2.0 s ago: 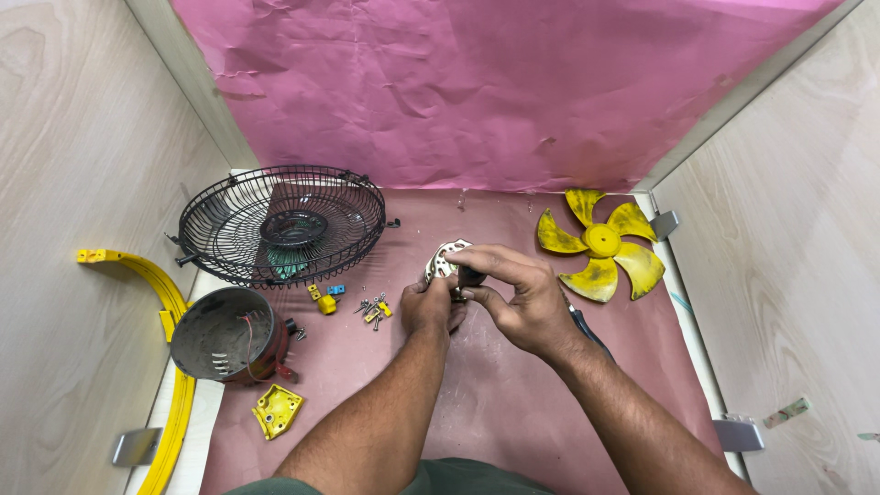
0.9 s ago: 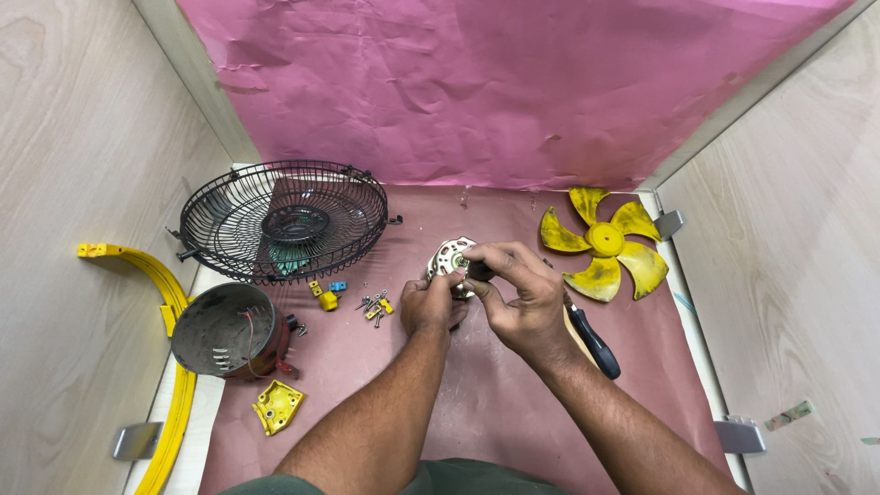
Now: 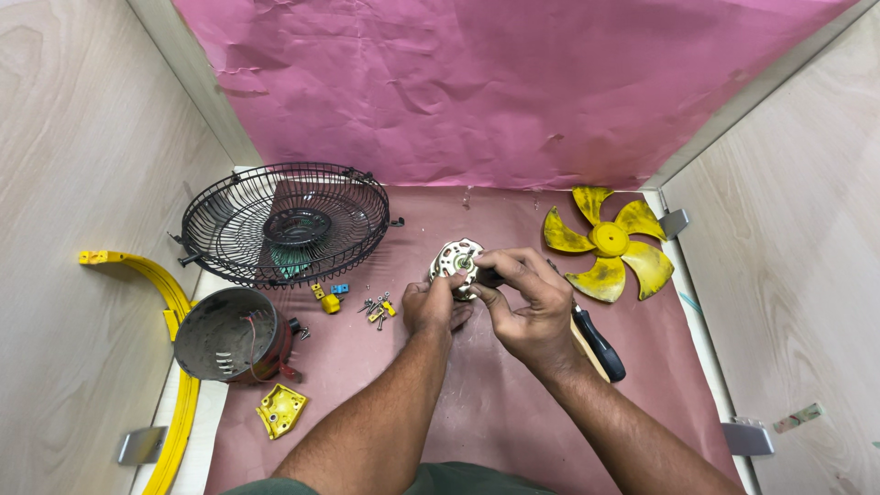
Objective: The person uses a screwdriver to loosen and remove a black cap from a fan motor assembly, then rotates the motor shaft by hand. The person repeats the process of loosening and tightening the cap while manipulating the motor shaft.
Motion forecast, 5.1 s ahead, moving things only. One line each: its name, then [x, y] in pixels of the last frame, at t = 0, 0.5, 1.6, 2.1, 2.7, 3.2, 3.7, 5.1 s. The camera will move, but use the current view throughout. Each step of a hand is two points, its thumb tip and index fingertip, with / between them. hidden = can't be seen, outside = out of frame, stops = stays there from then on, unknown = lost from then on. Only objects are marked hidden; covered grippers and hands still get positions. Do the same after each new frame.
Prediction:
black-handled screwdriver: [487, 275] [485, 276] [514, 275] [513, 285] [519, 289] [511, 283] [515, 271] [507, 257]
right hand: [478, 286]/[477, 258] [474, 284]/[476, 258] [501, 289]/[511, 259] [514, 300]/[504, 279] [516, 294]/[523, 276] [518, 295]/[510, 278] [508, 267]/[527, 259] [486, 255]/[514, 235]

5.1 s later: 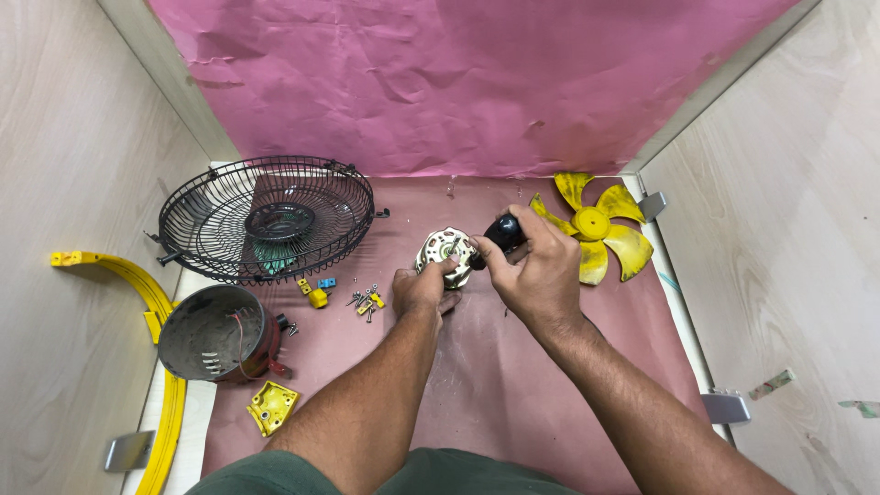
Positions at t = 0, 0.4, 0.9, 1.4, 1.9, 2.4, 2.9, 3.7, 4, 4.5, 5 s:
metal fan motor: [447, 257] [446, 256] [439, 259] [440, 261] [447, 271] [453, 289] stops
black-handled screwdriver: [496, 239] [509, 246] [517, 247] [527, 305] [520, 323] [520, 314] stops
left hand: [455, 261]/[428, 271] [451, 260]/[427, 270] [450, 256]/[434, 268] [454, 264]/[451, 276] [459, 293]/[462, 290] [458, 315]/[464, 310] [424, 320]/[417, 331] [379, 325]/[368, 323] [383, 322]/[375, 323] [430, 306]/[429, 310] [433, 306]/[423, 315]
right hand: [476, 238]/[503, 218] [488, 241]/[516, 234] [507, 244]/[535, 231] [527, 326]/[550, 321] [519, 356]/[540, 347] [510, 358]/[521, 342] [499, 351]/[509, 337] [484, 355]/[487, 346] [486, 362]/[489, 353] [491, 366]/[496, 357] [493, 362]/[498, 353]

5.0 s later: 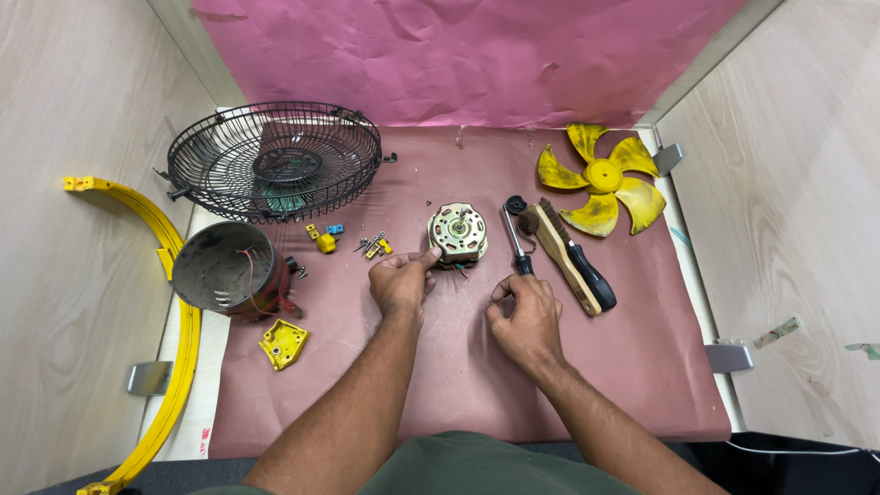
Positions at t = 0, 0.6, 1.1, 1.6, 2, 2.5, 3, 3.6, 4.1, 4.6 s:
left hand: [436, 254]/[426, 262] [392, 244]/[374, 236] [385, 243]/[378, 240] [401, 246]/[399, 244] [421, 265]/[417, 262] [422, 267]/[420, 261] [426, 274]/[430, 265] [423, 264]/[430, 261] [435, 227]/[434, 251] [440, 234]/[435, 256]

